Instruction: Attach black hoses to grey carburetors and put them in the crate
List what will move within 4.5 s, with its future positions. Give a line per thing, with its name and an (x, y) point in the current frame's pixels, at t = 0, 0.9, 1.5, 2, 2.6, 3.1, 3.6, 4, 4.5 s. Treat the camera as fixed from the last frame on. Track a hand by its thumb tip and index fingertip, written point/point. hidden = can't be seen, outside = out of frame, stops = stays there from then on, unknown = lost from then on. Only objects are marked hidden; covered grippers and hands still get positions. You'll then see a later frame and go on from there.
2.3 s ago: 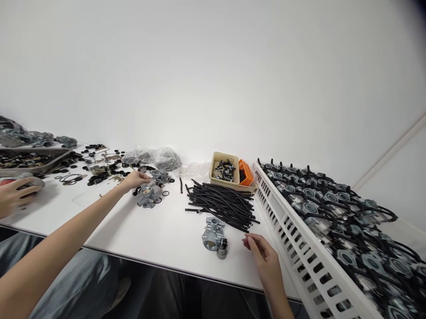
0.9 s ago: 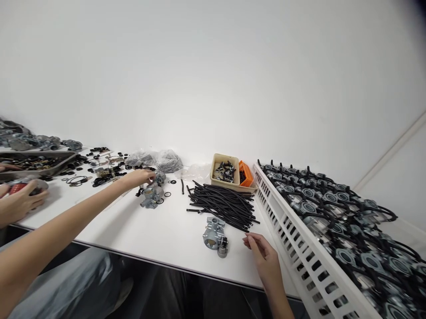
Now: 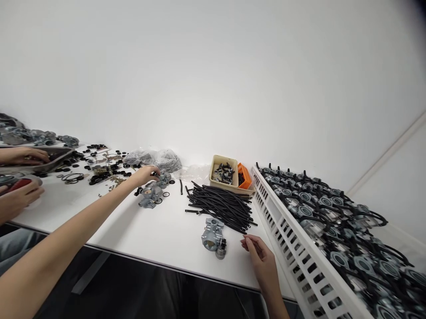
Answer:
metal cap with black elbow: hidden hidden hidden hidden hidden hidden hidden (243, 180) (225, 199)
left hand: (160, 178)/(159, 176) (148, 194)/(144, 186) (151, 191)/(142, 179) (192, 222)/(192, 225) (191, 220)/(188, 225) (205, 252)/(205, 214) (206, 247)/(211, 218) (207, 251)/(207, 215) (222, 247)/(214, 221)
right hand: (247, 239)/(243, 237) (247, 239)/(244, 237) (248, 239)/(244, 237) (248, 239)/(245, 237) (249, 238)/(245, 238) (242, 208)/(238, 205) (230, 177)/(228, 177) (244, 175)/(240, 176) (229, 196)/(226, 192)

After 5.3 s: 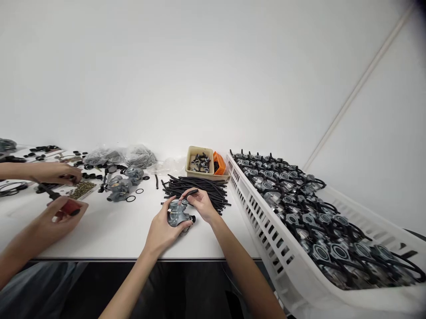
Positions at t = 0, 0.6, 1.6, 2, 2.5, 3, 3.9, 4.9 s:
grey carburetor: (179, 214) (179, 215) (178, 216) (178, 216) (177, 219) (178, 221) (177, 223) (177, 226)
left hand: (187, 219)/(177, 198) (187, 219)/(178, 202) (187, 219)/(179, 202) (186, 218)/(179, 201) (184, 216)/(179, 203) (179, 213)/(179, 201) (180, 213)/(178, 203) (171, 209)/(178, 202)
right hand: (186, 197)/(183, 196) (183, 199)/(182, 197) (181, 201)/(186, 200) (183, 201)/(179, 198) (182, 203)/(179, 199) (185, 202)/(180, 198) (179, 205)/(181, 200) (183, 205)/(183, 202)

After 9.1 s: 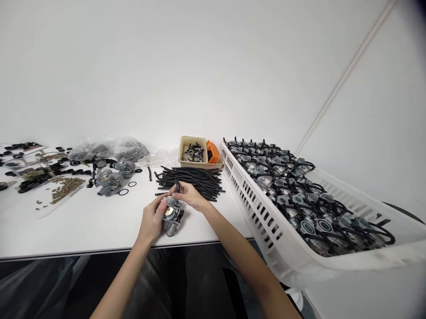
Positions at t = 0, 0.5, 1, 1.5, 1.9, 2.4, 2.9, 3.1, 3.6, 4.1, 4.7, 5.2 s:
right hand: (171, 196)/(171, 192) (177, 186)/(169, 193) (175, 195)/(174, 193) (171, 197)/(166, 189) (173, 195)/(169, 194) (175, 196)/(174, 194) (172, 197)/(166, 190) (171, 197)/(167, 192) (173, 195)/(170, 194) (174, 196)/(170, 193) (172, 197)/(170, 195) (176, 196)/(175, 194)

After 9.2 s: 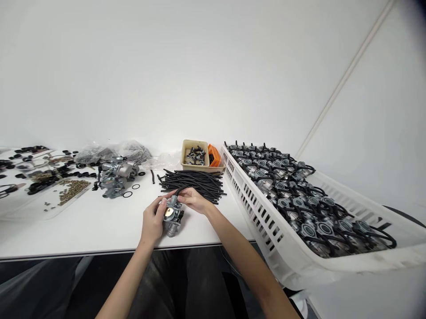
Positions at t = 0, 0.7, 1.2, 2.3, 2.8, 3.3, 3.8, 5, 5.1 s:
grey carburetor: (173, 216) (174, 216) (158, 206) (143, 206) (143, 207) (142, 209) stops
metal cap with black elbow: (178, 192) (178, 192) (154, 183) (130, 189) (137, 186) (134, 187) (132, 187) stops
black rubber hose: hidden hidden hidden (210, 190) (177, 193) (176, 196) (173, 198) stops
left hand: (167, 200)/(174, 196) (165, 200)/(173, 196) (140, 199)/(154, 193) (115, 202)/(143, 191) (123, 200)/(144, 193) stops
right hand: (178, 199)/(170, 197) (176, 200)/(171, 198) (191, 181)/(190, 178) (196, 175)/(191, 172) (179, 187)/(181, 190) (170, 198)/(171, 197) (167, 201)/(171, 201) stops

